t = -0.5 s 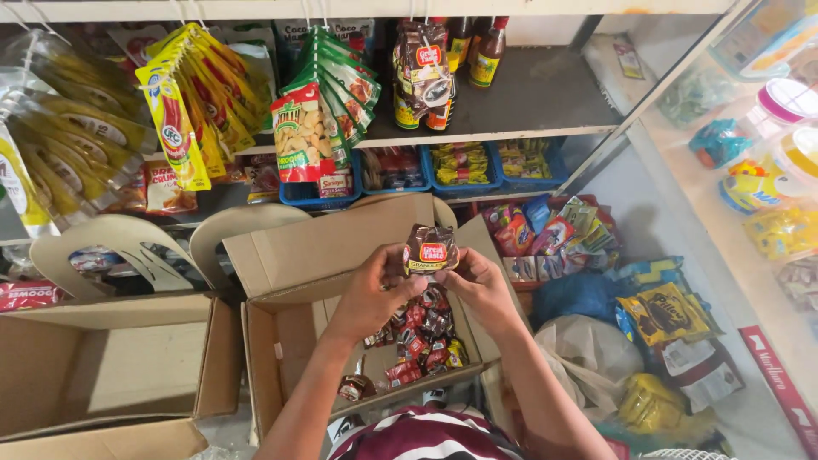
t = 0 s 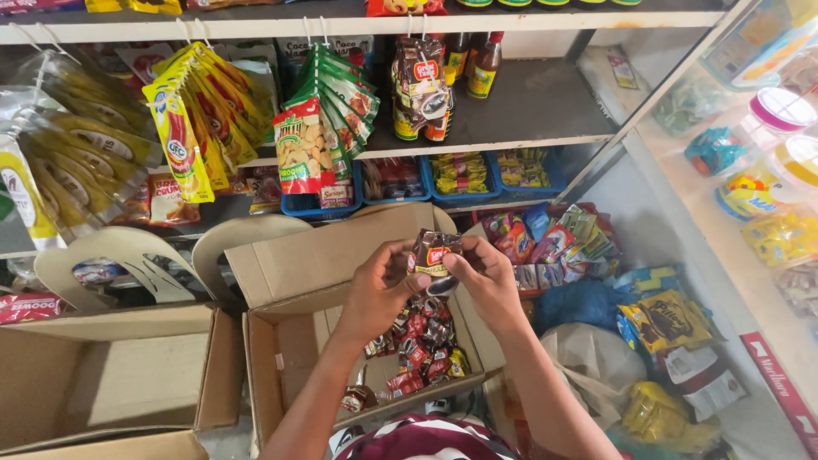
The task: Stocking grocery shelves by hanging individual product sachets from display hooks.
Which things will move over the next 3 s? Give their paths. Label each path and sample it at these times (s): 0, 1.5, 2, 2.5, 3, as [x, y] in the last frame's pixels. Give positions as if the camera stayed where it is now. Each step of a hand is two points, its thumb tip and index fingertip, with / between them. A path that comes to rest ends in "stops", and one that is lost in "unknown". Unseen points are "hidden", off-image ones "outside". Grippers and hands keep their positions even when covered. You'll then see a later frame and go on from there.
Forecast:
brown Great Taste coffee sachet: [436, 259] [439, 150] [440, 121] [433, 106] [424, 94]
left hand: [429, 272]/[419, 249] [425, 115]/[426, 111] [425, 84]/[426, 80] [419, 78]/[416, 72] [406, 64]/[398, 60]
right hand: [447, 258]/[447, 249] [462, 117]/[462, 116] [461, 88]/[456, 85] [453, 78]/[448, 74] [440, 60]/[437, 56]

